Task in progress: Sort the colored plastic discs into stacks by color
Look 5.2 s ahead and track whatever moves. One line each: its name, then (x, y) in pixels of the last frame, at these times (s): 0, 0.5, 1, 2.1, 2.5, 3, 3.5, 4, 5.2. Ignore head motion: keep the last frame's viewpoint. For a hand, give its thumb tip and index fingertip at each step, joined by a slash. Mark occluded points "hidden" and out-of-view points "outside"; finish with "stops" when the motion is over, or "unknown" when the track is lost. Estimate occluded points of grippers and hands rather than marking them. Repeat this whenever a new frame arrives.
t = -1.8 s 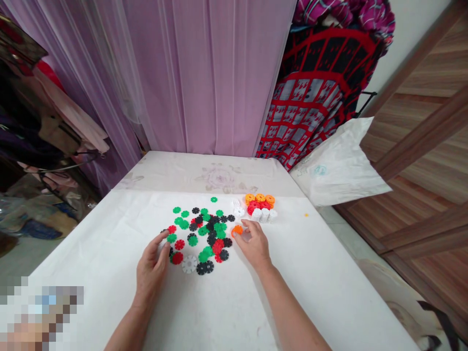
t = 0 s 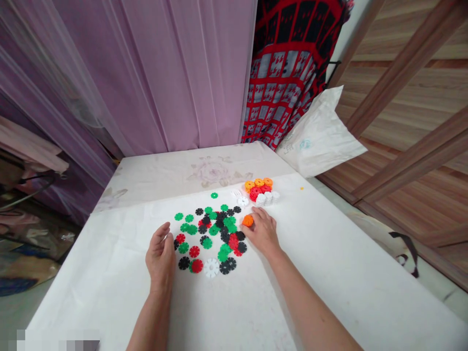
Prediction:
stack of orange discs: (248, 221) (248, 222) (257, 222) (278, 206) stops
right hand: (244, 225)/(246, 221) (246, 226)/(248, 222) (255, 224)/(256, 218) (275, 210)/(275, 206) (274, 210)/(277, 205) (276, 209)/(278, 207) (272, 205)/(279, 208) (275, 207)/(280, 207) (277, 212)/(280, 205)

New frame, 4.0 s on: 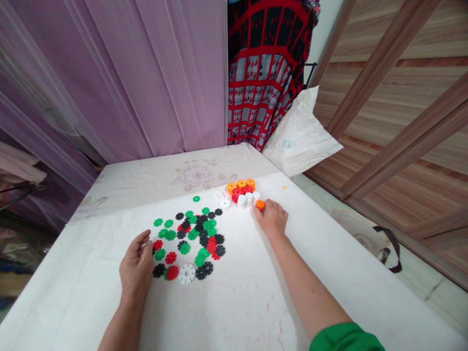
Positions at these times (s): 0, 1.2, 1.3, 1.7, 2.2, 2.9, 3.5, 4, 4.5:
white plastic disc: (187, 274) (187, 274) (187, 274) (187, 274) (187, 274) (185, 271) (214, 258) (234, 250) (235, 247)
left hand: (150, 242)/(148, 234) (149, 241)/(148, 233) (149, 241)/(149, 233) (148, 243)/(154, 234) (160, 259)/(162, 249) (190, 277)/(185, 262) (216, 262)/(212, 249) (158, 251)/(159, 240) (148, 250)/(147, 239)
right hand: (258, 208)/(263, 207) (260, 212)/(263, 205) (262, 213)/(264, 205) (258, 229)/(255, 220) (234, 251)/(227, 249) (237, 247)/(230, 244) (221, 256)/(221, 261) (243, 242)/(241, 247) (238, 249)/(237, 241)

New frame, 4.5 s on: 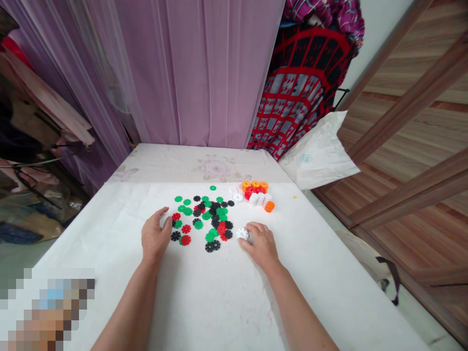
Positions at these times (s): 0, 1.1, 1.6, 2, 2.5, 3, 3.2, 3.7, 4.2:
white plastic disc: (242, 234) (240, 232) (238, 191) hidden hidden hidden hidden hidden hidden
right hand: (243, 237)/(243, 230) (239, 241)/(240, 230) (236, 198)/(237, 185) (252, 185)/(248, 183) (238, 192)/(237, 188) (238, 190)/(236, 185) (241, 199)/(237, 193) (253, 188)/(249, 189) (245, 205)/(246, 204)

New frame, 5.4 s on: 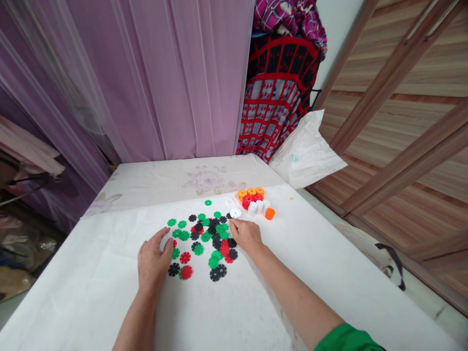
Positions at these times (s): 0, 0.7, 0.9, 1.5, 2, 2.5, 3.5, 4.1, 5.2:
right hand: (232, 223)/(231, 228) (237, 219)/(236, 223) (236, 219)/(235, 220) (232, 218)/(230, 215) (246, 218)/(246, 221) (243, 217)/(244, 212) (240, 216)/(242, 207) (238, 216)/(237, 210) (230, 222)/(226, 221)

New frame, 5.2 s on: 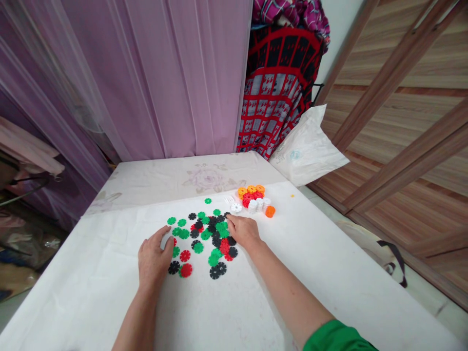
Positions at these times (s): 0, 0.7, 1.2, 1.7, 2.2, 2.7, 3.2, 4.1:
left hand: (169, 237)/(170, 229) (183, 239)/(182, 229) (189, 253)/(182, 239) (208, 271)/(197, 248) (204, 264)/(198, 245) (198, 242)/(189, 226) (211, 212)/(208, 203) (202, 255)/(197, 232)
right hand: (229, 221)/(226, 219) (234, 240)/(225, 240) (238, 245)/(228, 245) (244, 249)/(232, 247) (247, 250)/(237, 246) (219, 251)/(213, 233) (238, 225)/(231, 217) (224, 246)/(217, 234)

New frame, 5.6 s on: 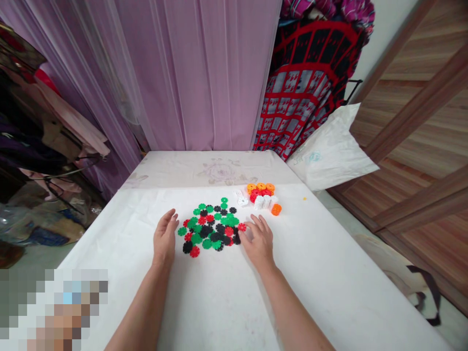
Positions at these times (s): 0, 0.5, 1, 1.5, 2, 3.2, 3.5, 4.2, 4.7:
red plastic disc: (229, 232) (229, 232) (229, 232) (230, 231) (253, 219) (246, 222) (244, 224) hidden hidden
red plastic disc: (227, 241) (227, 241) (227, 241) (227, 241) (227, 241) (227, 241) (227, 241) (231, 237) (247, 221)
left hand: (174, 217)/(174, 212) (177, 216)/(176, 212) (184, 217)/(184, 214) stops
right hand: (242, 231)/(242, 226) (247, 226)/(247, 221) (231, 238)/(229, 229) (229, 236)/(228, 230) (250, 220)/(253, 217) (247, 224)/(245, 220) (235, 235)/(231, 235) (233, 240)/(233, 235) (247, 224)/(248, 222)

